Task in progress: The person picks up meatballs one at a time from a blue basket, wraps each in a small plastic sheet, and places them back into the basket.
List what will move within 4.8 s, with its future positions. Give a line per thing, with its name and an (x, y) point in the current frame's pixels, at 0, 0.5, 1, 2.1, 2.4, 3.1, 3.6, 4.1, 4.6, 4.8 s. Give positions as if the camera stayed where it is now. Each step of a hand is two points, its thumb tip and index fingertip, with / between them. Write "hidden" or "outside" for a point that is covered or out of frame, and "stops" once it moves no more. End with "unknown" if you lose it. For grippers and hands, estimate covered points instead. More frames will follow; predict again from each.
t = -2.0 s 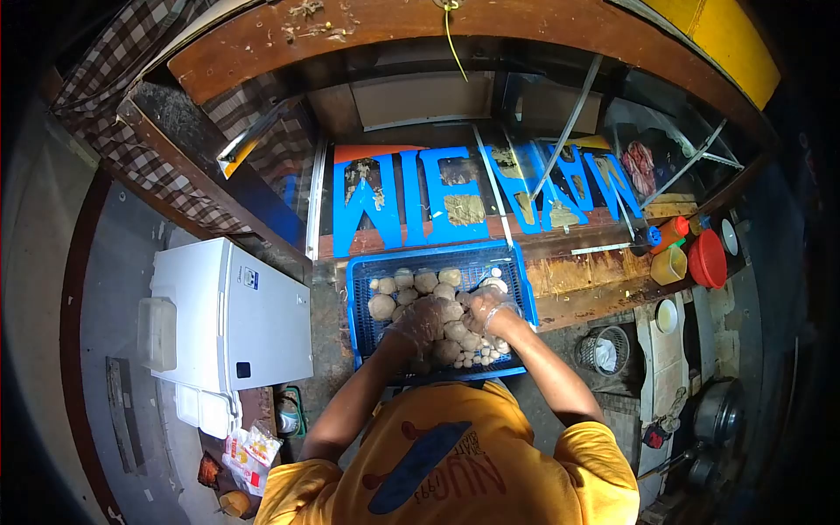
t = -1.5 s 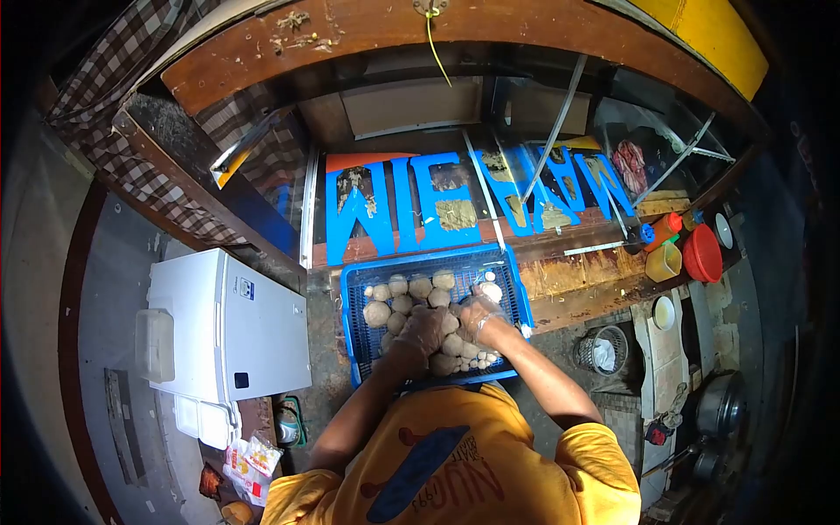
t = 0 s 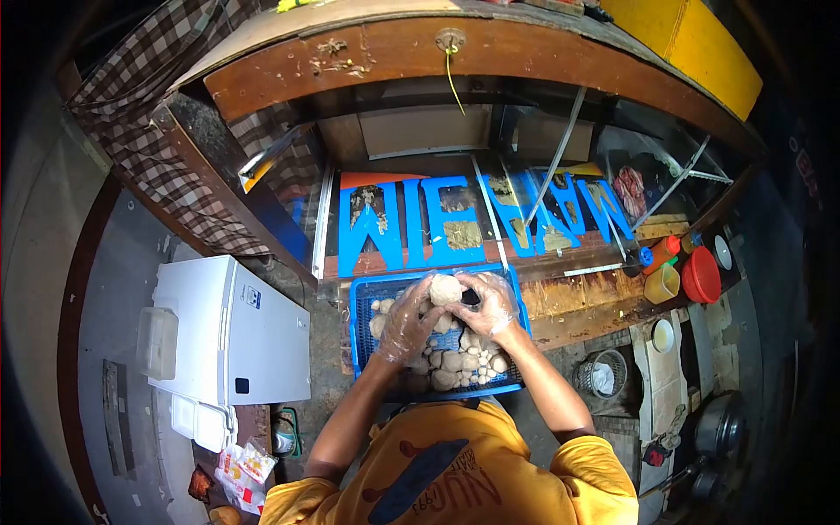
large pale meatball: (446, 290) (427, 239) (408, 185) (388, 109) (388, 105) hidden hidden hidden hidden hidden
left hand: (441, 309)/(431, 274) (423, 259)/(410, 222) (403, 208)/(388, 172) (383, 129)/(372, 104) (384, 122)/(375, 101) (390, 126)/(392, 111) (404, 163)/(407, 139) (427, 207)/(429, 178) (445, 278)/(452, 252) (441, 304)/(448, 280)
right hand: (447, 308)/(457, 277) (429, 258)/(443, 226) (408, 207)/(424, 175) (391, 122)/(407, 108) (391, 118)/(407, 108) (401, 121)/(401, 107) (412, 167)/(415, 143) (437, 207)/(438, 182) (462, 272)/(462, 253) (465, 298)/(463, 283)

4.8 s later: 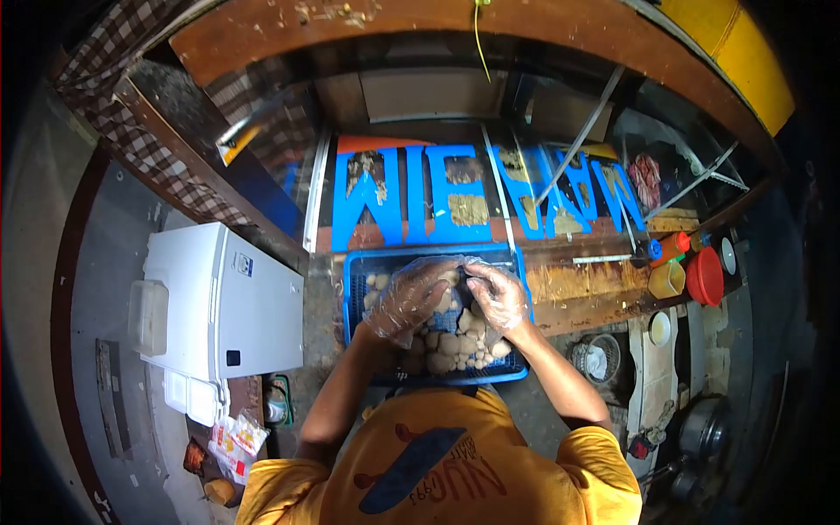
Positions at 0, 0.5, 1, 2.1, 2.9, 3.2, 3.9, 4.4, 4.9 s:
large pale meatball: (483, 308) (483, 308) (483, 308) (467, 314) (452, 288) (447, 275) (440, 193) (426, 134) (418, 85)
left hand: (443, 290)/(452, 265) (455, 322)/(461, 304) (461, 331)/(466, 314) (468, 326)/(469, 306) (448, 300)/(441, 268) (439, 294)/(433, 259) (436, 216)/(423, 171) (424, 158)/(408, 110) (411, 108)/(400, 74)
right hand: (469, 283)/(468, 267) (482, 319)/(477, 309) (486, 335)/(485, 328) (469, 326)/(481, 302) (453, 304)/(464, 274) (449, 294)/(458, 260) (440, 216)/(455, 175) (429, 156)/(444, 117) (417, 104)/(436, 73)

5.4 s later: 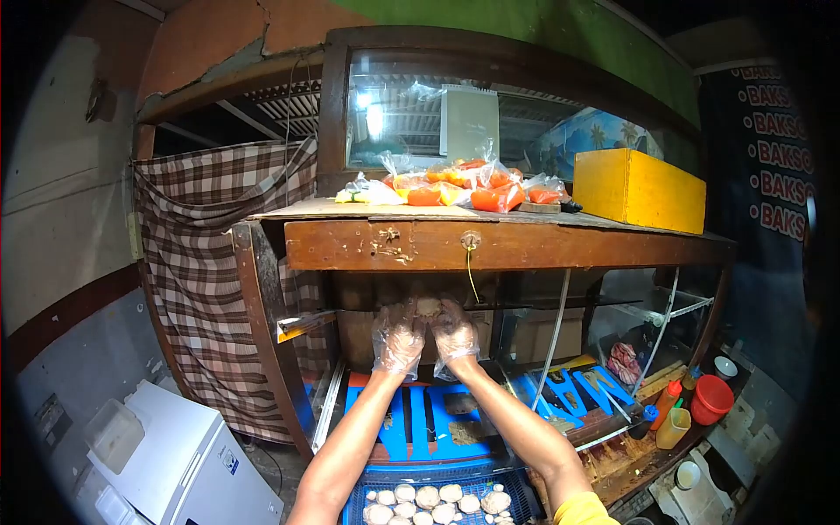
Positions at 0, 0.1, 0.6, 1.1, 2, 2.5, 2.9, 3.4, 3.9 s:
left hand: (420, 318)/(414, 286) (419, 319)/(414, 287) (419, 311)/(408, 284) (424, 315)/(422, 308) (458, 361)/(456, 339) (460, 427)/(460, 406) (463, 461)/(460, 444) (451, 500)/(454, 486) (431, 498)/(432, 485)
right hand: (431, 320)/(441, 301) (431, 320)/(441, 302) (429, 320)/(434, 298) (430, 327)/(426, 310) (462, 363)/(460, 348) (463, 431)/(463, 419) (470, 465)/(466, 454) (464, 503)/(458, 496) (444, 499)/(440, 493)

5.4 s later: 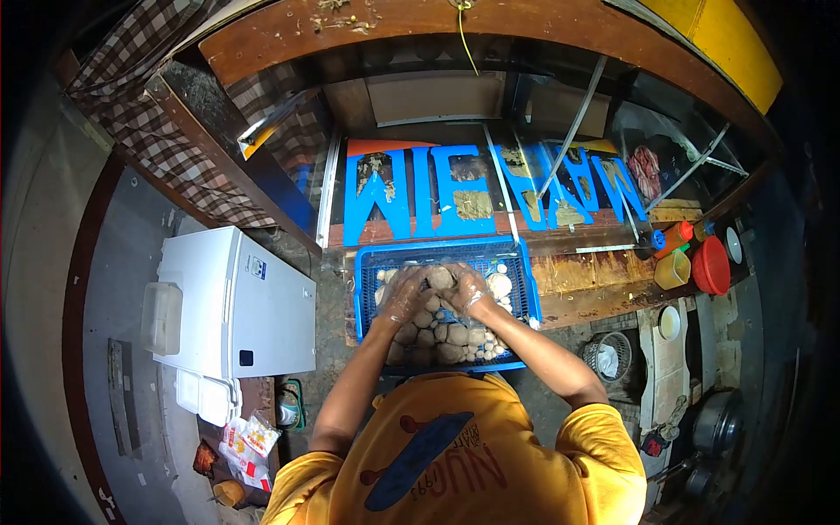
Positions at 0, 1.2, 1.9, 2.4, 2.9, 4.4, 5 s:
large pale meatball: (440, 278) (453, 248) (454, 191) (439, 154) (426, 122) (419, 60) hidden
left hand: (431, 291)/(430, 266) (444, 269)/(439, 232) (448, 220)/(438, 181) (436, 182)/(421, 142) (425, 147)/(410, 112) (414, 77)/(405, 59) (417, 92)/(418, 74)
right hand: (438, 292)/(444, 265) (451, 270)/(460, 233) (453, 221)/(469, 181) (440, 183)/(456, 143) (430, 147)/(445, 110) (432, 81)/(440, 61) (428, 96)/(427, 79)

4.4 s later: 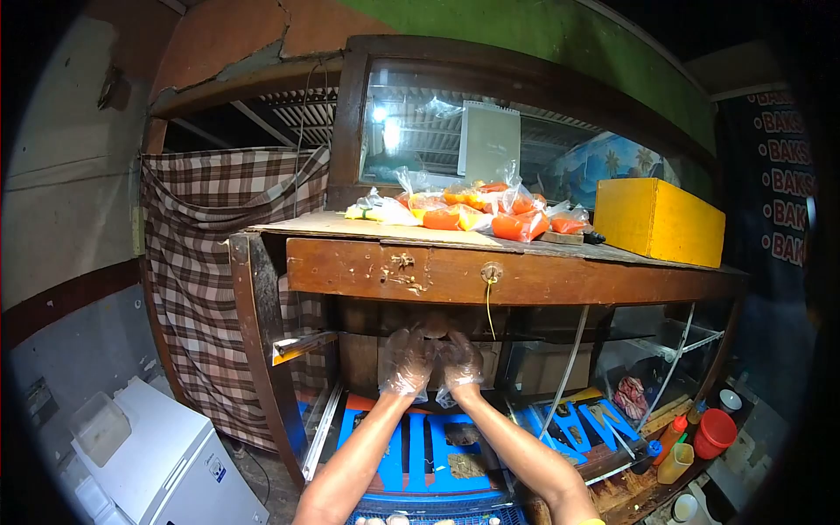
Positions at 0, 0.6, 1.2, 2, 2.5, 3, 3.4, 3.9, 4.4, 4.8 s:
left hand: (429, 343)/(424, 325) (437, 354)/(439, 338) (446, 407)/(449, 382) (451, 487)/(452, 470) (428, 520)/(431, 505) outside/(407, 518) outside/(382, 517) outside/(372, 521) outside outside
right hand: (441, 349)/(450, 332) (442, 360)/(442, 345) (455, 408)/(454, 390) (452, 483)/(453, 474) (435, 519)/(431, 513) outside outside outside outside outside

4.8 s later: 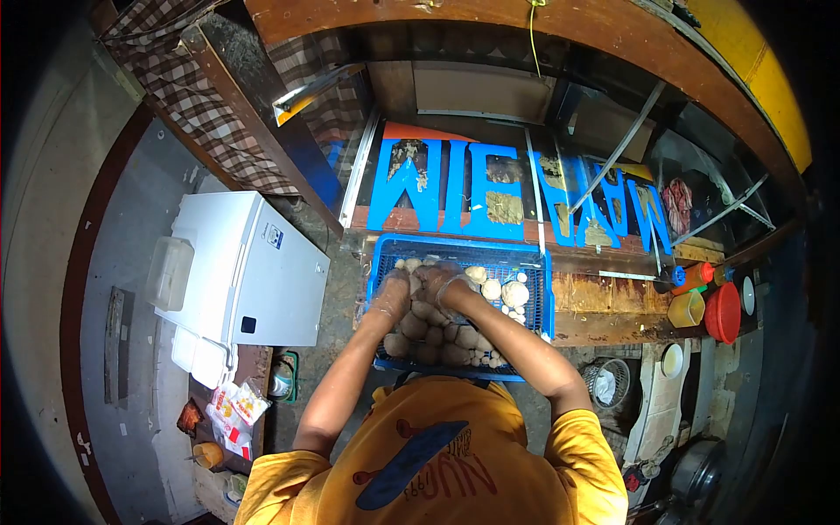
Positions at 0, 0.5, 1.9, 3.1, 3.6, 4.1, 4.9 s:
large pale meatball: hidden (417, 282) (437, 226) (467, 106) (462, 85) (465, 71) hidden
left hand: (403, 292)/(407, 281) (422, 295)/(417, 270) (437, 257)/(426, 203) (468, 132)/(457, 90) (463, 99)/(454, 65) (463, 84)/(456, 56) (469, 66)/(468, 55)
right hand: (415, 293)/(418, 277) (421, 293)/(419, 271) (447, 256)/(462, 211) (475, 132)/(493, 97) (471, 98)/(490, 73) (473, 83)/(489, 70) (477, 78)/(474, 61)

